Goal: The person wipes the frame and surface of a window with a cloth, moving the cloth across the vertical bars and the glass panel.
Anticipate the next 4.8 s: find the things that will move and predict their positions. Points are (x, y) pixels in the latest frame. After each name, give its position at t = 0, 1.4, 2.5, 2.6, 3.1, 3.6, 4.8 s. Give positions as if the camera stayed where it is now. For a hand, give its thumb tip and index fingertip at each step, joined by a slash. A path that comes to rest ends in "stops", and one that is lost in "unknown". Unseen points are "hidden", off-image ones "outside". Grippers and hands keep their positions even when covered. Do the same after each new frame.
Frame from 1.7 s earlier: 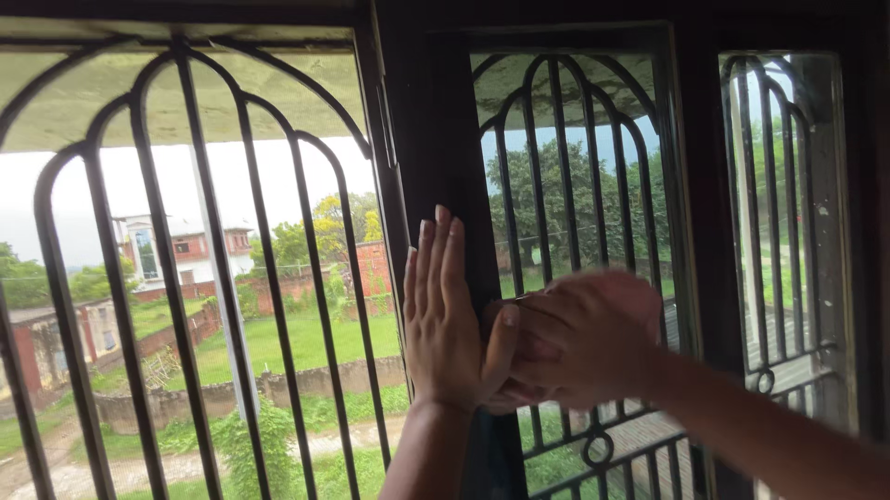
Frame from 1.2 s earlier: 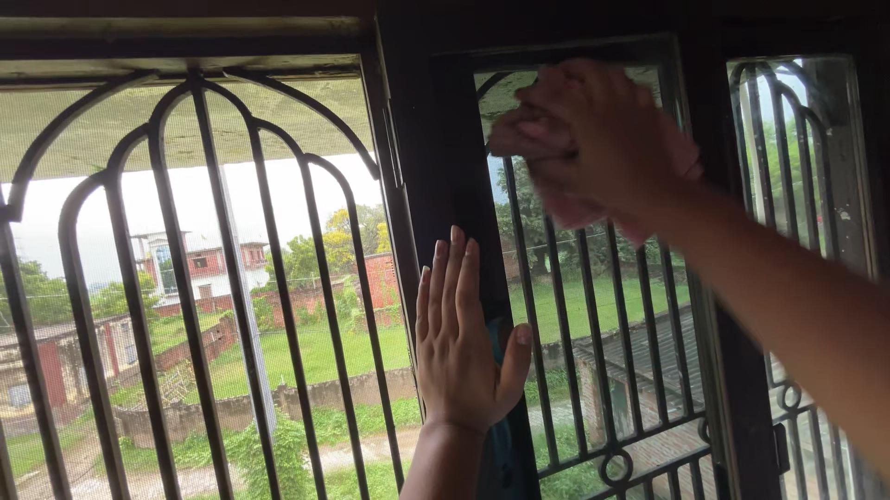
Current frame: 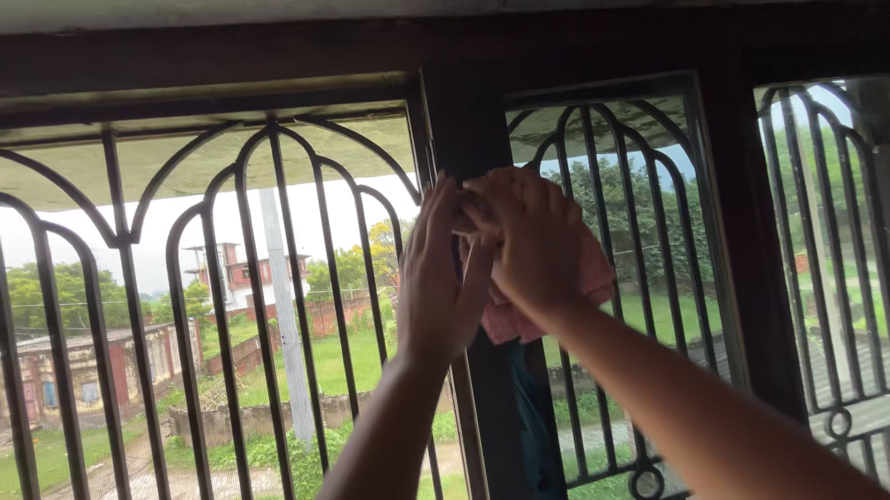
pink cloth: (545, 261) (515, 460) (502, 257) (506, 277) (530, 356) (494, 208) (533, 435)
left hand: (485, 232)/(444, 178) (496, 243)/(485, 181) (423, 249)/(399, 220) (430, 260)/(412, 245) (462, 369)/(431, 332) (434, 270)/(382, 197) (515, 398)/(498, 318)
right hand: (466, 235)/(470, 189) outside/(476, 496) (412, 293)/(403, 256) (419, 316)/(408, 277) (467, 433)/(451, 393) (401, 234)/(389, 174) (440, 478)/(431, 427)

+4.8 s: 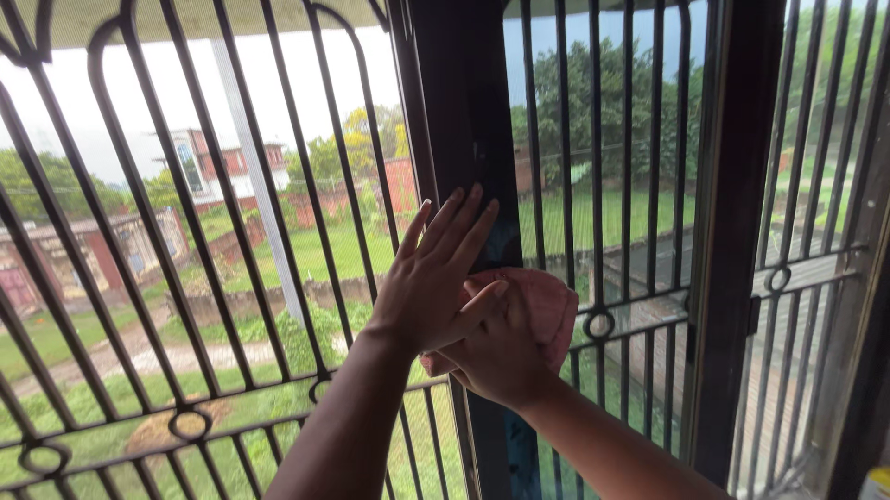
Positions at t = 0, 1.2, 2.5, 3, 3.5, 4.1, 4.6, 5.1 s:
pink cloth: (517, 319) (490, 232) hidden (555, 328) (563, 195) (577, 293) (591, 323) (606, 352)
dark-framed glass window panel: (591, 250) (591, 250) (595, 302) (596, 301) (605, 322) (604, 342) stops
left hand: (502, 284)/(487, 200) (500, 188)/(405, 135) unknown
right hand: (425, 358)/(415, 313) (704, 111)/(748, 51) (724, 177)/(762, 159) (727, 173)/(767, 156) (725, 179)/(763, 162) (718, 189)/(757, 168) (718, 191)/(753, 168) (722, 187)/(751, 175)

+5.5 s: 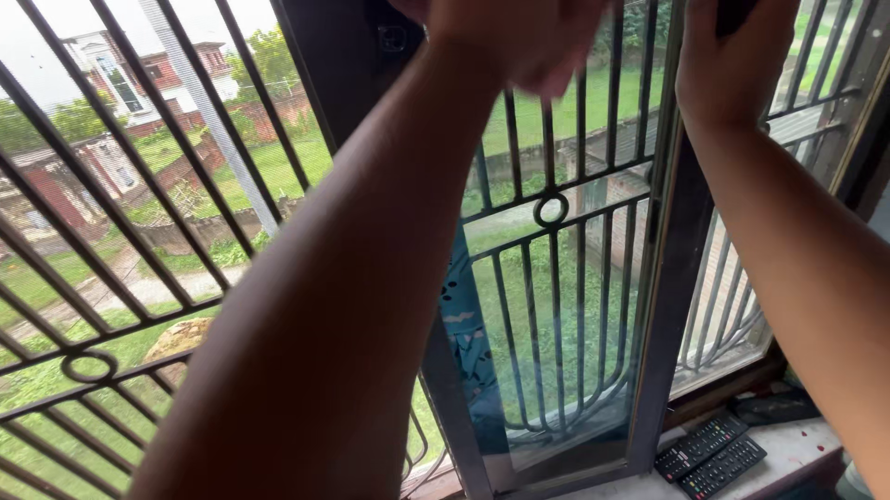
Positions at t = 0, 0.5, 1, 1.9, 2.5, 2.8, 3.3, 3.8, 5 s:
pink cloth: (535, 35) (589, 83) (584, 194) (585, 284) (585, 331) (607, 254) (603, 208) (594, 324) (592, 309)
dark-framed glass window panel: (542, 194) (544, 204) (524, 205) (528, 219) (522, 228) (523, 226) (515, 231) (517, 238) (519, 254)
left hand: (589, 32)/(561, 27) (642, 121)/(644, 48) (623, 244)/(664, 193) unknown
right hand: outside (746, 35)/(715, 49) (733, 121)/(680, 138) (724, 144)/(676, 137) (690, 246)/(669, 251) (690, 259)/(664, 254) (686, 265)/(664, 254) (689, 265)/(664, 267) (695, 267)/(670, 272)

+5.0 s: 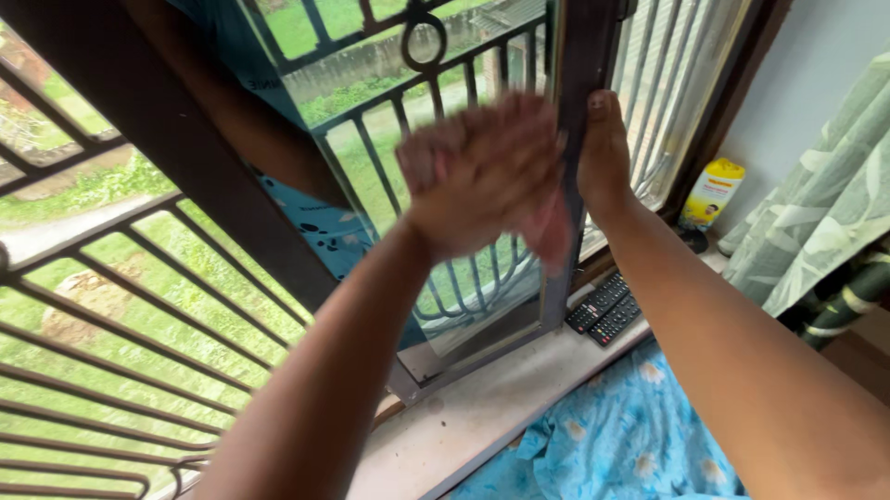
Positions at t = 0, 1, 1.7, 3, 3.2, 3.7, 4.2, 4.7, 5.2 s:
pink cloth: (487, 169) (364, 45) (423, 262) (401, 263) (416, 300) (462, 326) (490, 165) (482, 130) (498, 292)
dark-framed glass window panel: (403, 118) (402, 107) (399, 105) (396, 84) (395, 80) (392, 42) (371, 68) (362, 71) (377, 33)
left hand: (532, 189)/(554, 160) (402, 114)/(419, 9) (427, 272)/(480, 270) (410, 279)/(457, 267) (421, 308)/(460, 303) (484, 335)/(508, 319) (506, 199)/(560, 161) (537, 172)/(566, 118) (509, 319)/(524, 312)
right hand: (599, 100)/(574, 113) (600, 99)/(576, 119) (601, 99)/(580, 118) (615, 100)/(591, 123) (617, 103)/(592, 125) (631, 94)/(606, 116) (617, 105)/(585, 113) (617, 114)/(586, 105) (634, 149)/(619, 136)

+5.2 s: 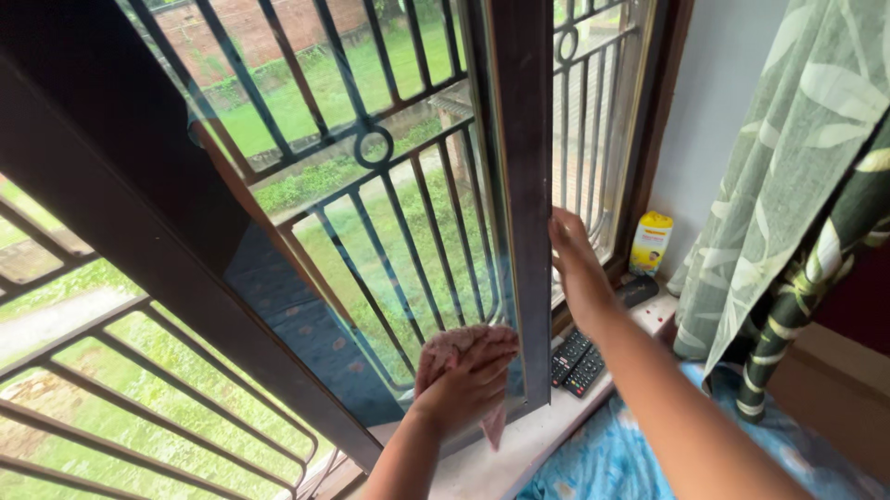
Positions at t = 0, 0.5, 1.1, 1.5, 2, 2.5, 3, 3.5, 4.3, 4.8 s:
pink cloth: (467, 368) (460, 377) (400, 324) (439, 383) (379, 277) (387, 406) (239, 245) (264, 424) (250, 200) (251, 201)
left hand: (481, 394)/(494, 385) (441, 399)/(471, 330) (325, 342)/(375, 269) (222, 206)/(213, 101) (213, 198)/(222, 112) (221, 198)/(237, 115) (73, 98)/outside outside outside (11, 246)/outside
right hand: (565, 234)/(555, 220) (472, 365)/(492, 360) (320, 357)/(381, 278) (406, 410)/(384, 393) (367, 297)/(347, 277) (364, 456)/(348, 454) (196, 313)/(127, 288) (214, 463)/(166, 441) (196, 322)/(170, 274) (213, 306)/(188, 269)

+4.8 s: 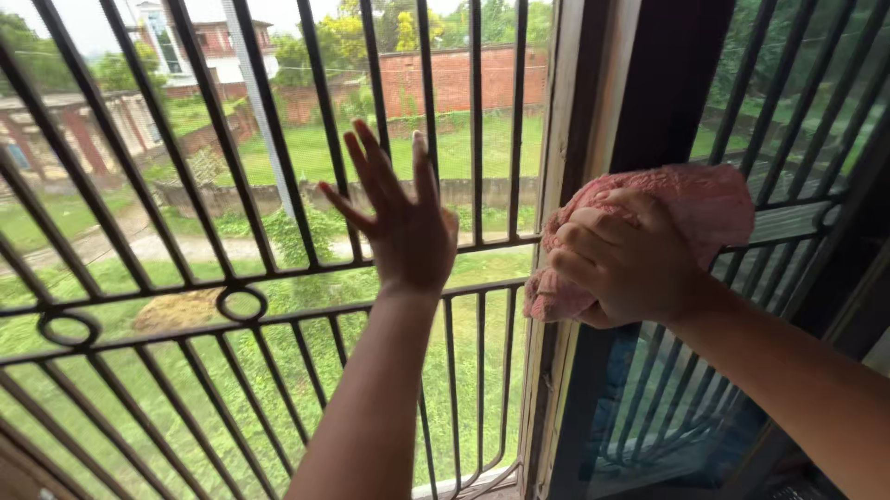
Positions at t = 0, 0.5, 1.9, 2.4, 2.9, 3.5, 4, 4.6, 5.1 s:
pink cloth: (642, 233) (595, 304) (448, 286) (458, 295) (429, 353) (418, 375) (407, 375) (376, 378) (377, 376)
left hand: (435, 201)/(414, 137) (433, 206)/(418, 158) (460, 290)/(478, 228) (441, 288)/(463, 267) (420, 355)/(442, 323) (401, 371)/(420, 342) (388, 372)/(404, 344) (351, 380)/(374, 343) (350, 377)/(372, 343)
right hand: (557, 295)/(562, 262) (513, 366)/(525, 321) (445, 292)/(466, 236) (544, 383)/(545, 381) (552, 362)/(558, 368) (548, 386)/(553, 392) (497, 364)/(506, 361) (472, 331)/(472, 334) (475, 356)/(476, 343)

